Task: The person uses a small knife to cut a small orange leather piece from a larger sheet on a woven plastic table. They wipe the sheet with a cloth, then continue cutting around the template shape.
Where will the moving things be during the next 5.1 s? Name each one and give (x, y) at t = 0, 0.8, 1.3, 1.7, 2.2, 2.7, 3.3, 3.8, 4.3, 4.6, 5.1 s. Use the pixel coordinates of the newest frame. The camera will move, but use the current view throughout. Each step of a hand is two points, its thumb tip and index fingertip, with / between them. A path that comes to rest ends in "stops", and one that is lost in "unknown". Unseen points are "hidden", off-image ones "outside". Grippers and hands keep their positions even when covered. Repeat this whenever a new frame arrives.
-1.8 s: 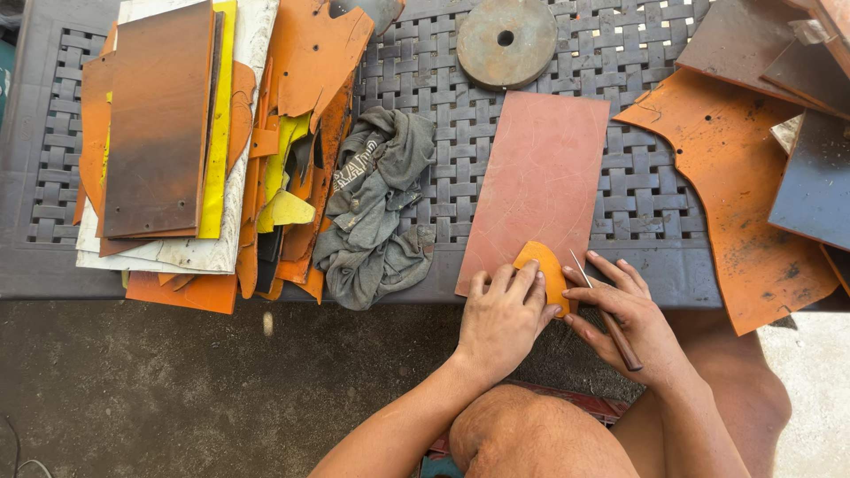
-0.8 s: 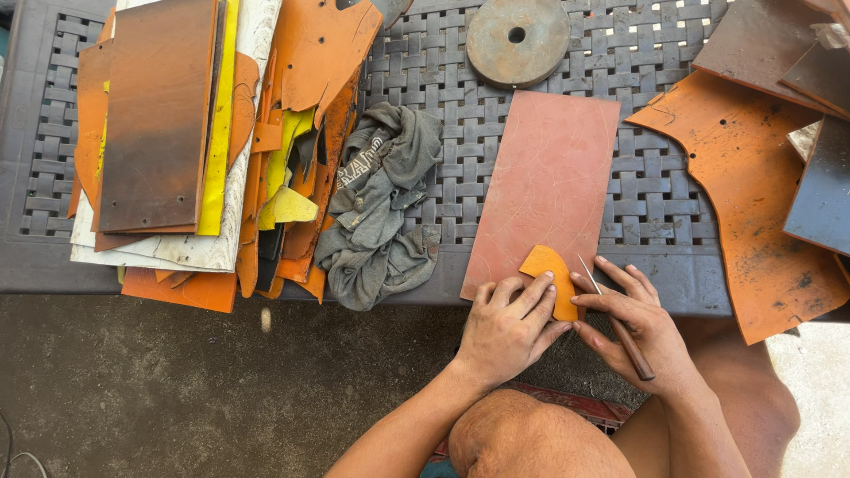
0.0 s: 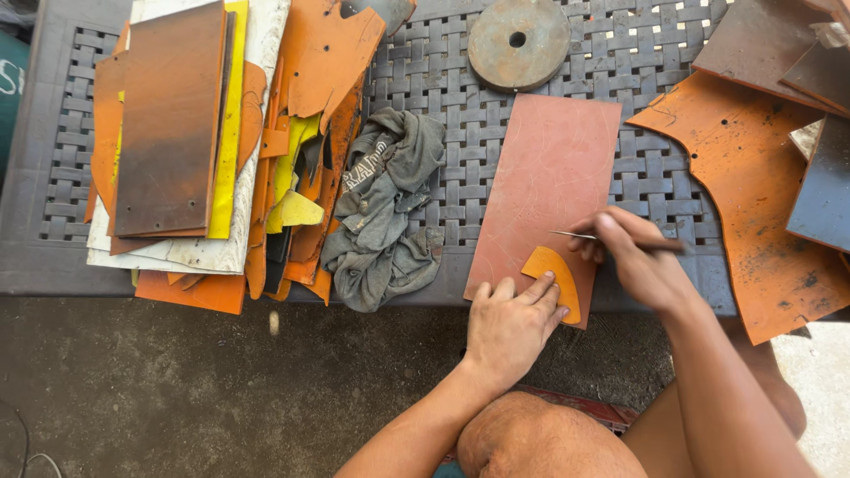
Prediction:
small wooden-handled knife: (624, 242) (635, 289) (611, 391) (604, 385) (646, 261) (541, 256) (524, 243) (537, 218) (630, 222) (648, 335) (615, 344)
small curved orange template: (558, 276) (554, 278) (570, 314) (539, 264) (548, 277) (544, 275) (553, 296) (556, 286) (542, 270) (509, 256) (448, 210)
left hand: (563, 313)/(552, 294) (555, 315)/(548, 300) (567, 283)/(560, 288) (580, 297)/(580, 300) (596, 318)/(589, 316) (607, 325)/(594, 327) (599, 329)/(577, 303) (590, 329)/(569, 316) (587, 323)/(586, 320) (507, 297)/(492, 295) (492, 291)/(455, 312)
right hand: (602, 219)/(579, 234) (596, 262)/(593, 277) (585, 355)/(578, 346) (577, 351)/(574, 347) (593, 251)/(592, 262) (504, 278)/(538, 299) (483, 256)/(505, 264) (505, 224)/(521, 247) (579, 216)/(590, 218) (598, 327)/(618, 311) (587, 340)/(604, 332)

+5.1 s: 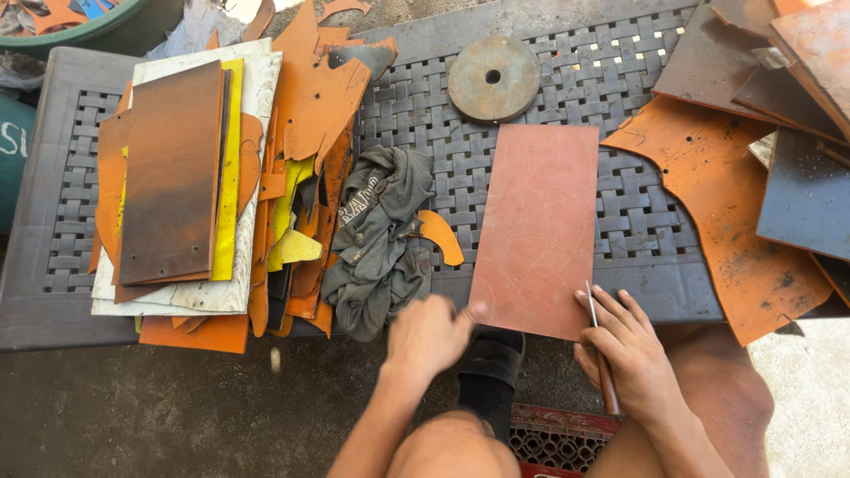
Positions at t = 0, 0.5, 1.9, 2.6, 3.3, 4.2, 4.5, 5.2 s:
small wooden-handled knife: (600, 351) (642, 370) (648, 340) (827, 340) (822, 132) outside (822, 226) (794, 201)
reddish-brown rectangular sheet: (537, 227) (480, 245) (169, 166) (154, 173) (152, 180) stops
stained orange-and-white sheet: (821, 56) (821, 56) (821, 56) (821, 56) outside (822, 43) (797, 93) (663, 97)
left hand: (482, 308)/(449, 332) (426, 319)/(440, 311) (209, 237)/(164, 206) (213, 241)/(153, 204) (431, 379)/(421, 367) (440, 374)/(434, 359) (430, 390)/(424, 373) (667, 228)/(642, 140)
right hand: (575, 349)/(589, 340) (596, 358)/(612, 359) (613, 318)/(621, 332) (786, 291)/(804, 279) (807, 125)/(826, 135) outside (837, 234)/(839, 219) (751, 191)/(775, 174)

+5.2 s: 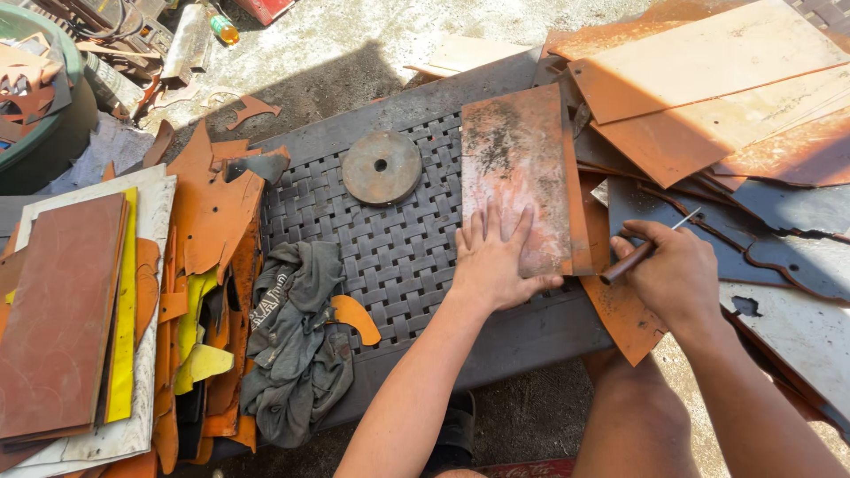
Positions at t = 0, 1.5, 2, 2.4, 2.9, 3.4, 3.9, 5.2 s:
small wooden-handled knife: (648, 247) (675, 198) (631, 260) (601, 303) (568, 349) (564, 351) stops
stained orange-and-white sheet: (515, 181) (398, 228) (401, 300) (424, 319) (381, 307) (384, 314) (435, 329) (443, 321)
orange sheet with dark end: (576, 193) (552, 145) (604, 145) (662, 145) stops
left hand: (555, 285)/(519, 210) (406, 286)/(399, 265) (368, 364)/(379, 344) (377, 376)/(388, 350) (367, 396)/(362, 357) (392, 391)/(382, 340) (430, 421)/(461, 378) (425, 405)/(447, 421)
right hand: (613, 243)/(630, 225) (635, 185)/(649, 163) unknown

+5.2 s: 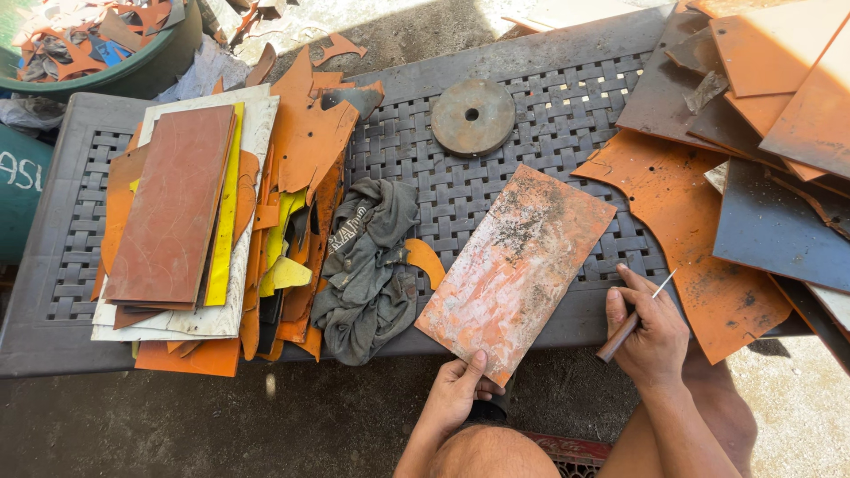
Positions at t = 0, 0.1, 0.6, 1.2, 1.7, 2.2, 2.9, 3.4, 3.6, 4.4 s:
small wooden-handled knife: (635, 317) (634, 317) (634, 316) (629, 317) (629, 318) (630, 318) (844, 273) outside outside (609, 396)
stained orange-and-white sheet: (517, 271) (516, 271) (519, 272) (516, 273) (491, 285) (309, 434) hidden hidden hidden hidden
orange sheet with dark end: (819, 106) (819, 106) (819, 106) (819, 106) (819, 106) (819, 106) (819, 106) outside (846, 90) (540, 300)
left hand: (479, 352)/(496, 371) (480, 351)/(497, 370) (486, 353)/(501, 371) (484, 354)/(500, 372) (452, 340)/(470, 335) (341, 450)/(348, 448) (403, 426)/(400, 423) (410, 431)/(405, 416) (416, 434)/(408, 414) (380, 317)/(363, 266)
right hand: (609, 292)/(616, 293) (610, 291)/(615, 293) (609, 292)/(614, 293) (605, 292)/(611, 294) (604, 295)/(610, 294) (608, 292)/(614, 291) (796, 253)/(828, 232) (844, 172)/outside (804, 186)/(822, 149) (604, 401)/(577, 354)

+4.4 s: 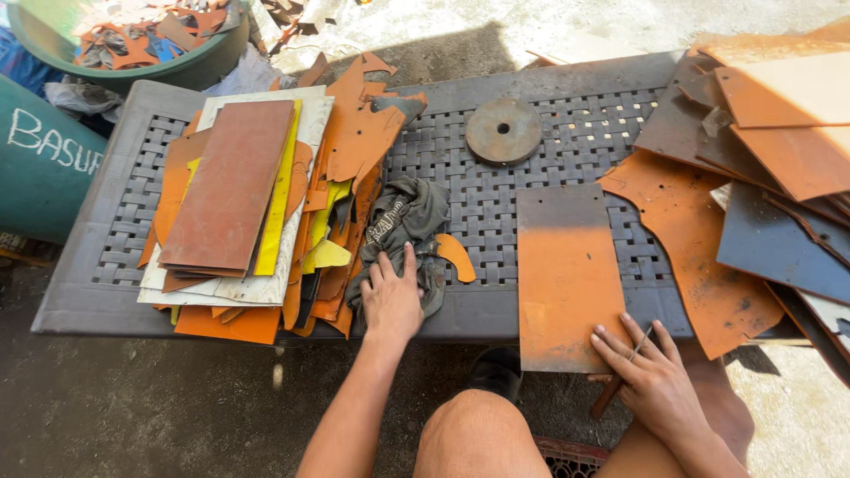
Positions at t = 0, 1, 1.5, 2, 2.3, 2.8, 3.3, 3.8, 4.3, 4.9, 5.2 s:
small wooden-handled knife: (622, 373) (642, 338) (640, 326) (648, 337) (613, 280) (623, 322) (628, 315) (629, 313) (635, 318) (675, 373) (673, 368)
orange sheet with dark end: (571, 276) (587, 209) (599, 217) (602, 222) (609, 216) (601, 208) (604, 225) (606, 230) (602, 217) (612, 273) (611, 250)
grey cloth with lettering: (401, 242) (600, 265) (597, 300) (523, 246) (517, 245) (611, 280) (569, 100) (574, 155) (578, 285) (595, 234) (555, 335)
left hand: (416, 288)/(404, 240) (569, 283)/(594, 251) (546, 317)/(574, 300) (488, 239)/(505, 183) (490, 245)/(514, 193) (587, 304)/(635, 258) (561, 141)/(574, 97) (569, 183)/(603, 156) (556, 325)/(601, 300) (593, 286)/(632, 264) (549, 327)/(574, 335)
right hand: (615, 379)/(595, 333) (610, 336)/(627, 307) (609, 327)/(618, 304) (614, 327)/(629, 303) (597, 267)/(630, 244) (606, 318)/(615, 279) (613, 299)/(625, 273) (616, 298)/(625, 274) (629, 301)/(633, 281) (643, 360)/(667, 332) (644, 362)/(670, 330)

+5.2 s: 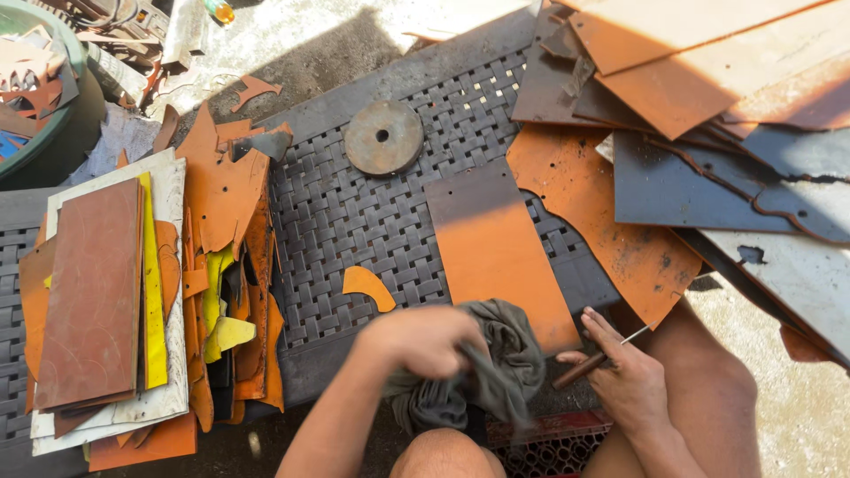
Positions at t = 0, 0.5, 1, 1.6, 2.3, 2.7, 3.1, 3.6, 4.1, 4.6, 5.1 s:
small wooden-handled knife: (600, 357) (618, 343) (603, 359) (605, 364) (604, 386) (552, 414) (480, 240) (459, 241) (484, 279) (511, 303) (531, 327)
small curved orange template: (369, 284) (369, 284) (369, 284) (370, 292) (370, 303) (360, 324) (394, 426) (389, 409) (337, 352) (410, 311) (413, 300)
orange sheet with dark end: (498, 262) (493, 256) (507, 265) (499, 262) (491, 291) (451, 320) (462, 311) (451, 324) (429, 326) (441, 295) (445, 312)
grey cloth with lettering: (471, 365) (531, 341) (435, 234) (328, 309) (305, 266) stops
left hand: (460, 363)/(489, 360) (510, 366)/(542, 359) (457, 264)/(458, 226) (282, 313)/(282, 280) (373, 325)/(363, 292) (363, 329)/(338, 337) (405, 428)/(408, 430) (396, 400)/(409, 405) (337, 347)/(341, 350) (404, 314)/(394, 306) (407, 312)/(398, 297)
right hand: (573, 358)/(589, 318) (578, 356)/(584, 324) (572, 355)/(590, 319) (569, 354)/(587, 330) (574, 367)/(576, 355) (525, 415)/(527, 399) (462, 273)/(468, 215) (440, 263)/(472, 243) (463, 276)/(499, 279) (487, 308)/(501, 273) (505, 347)/(530, 332)

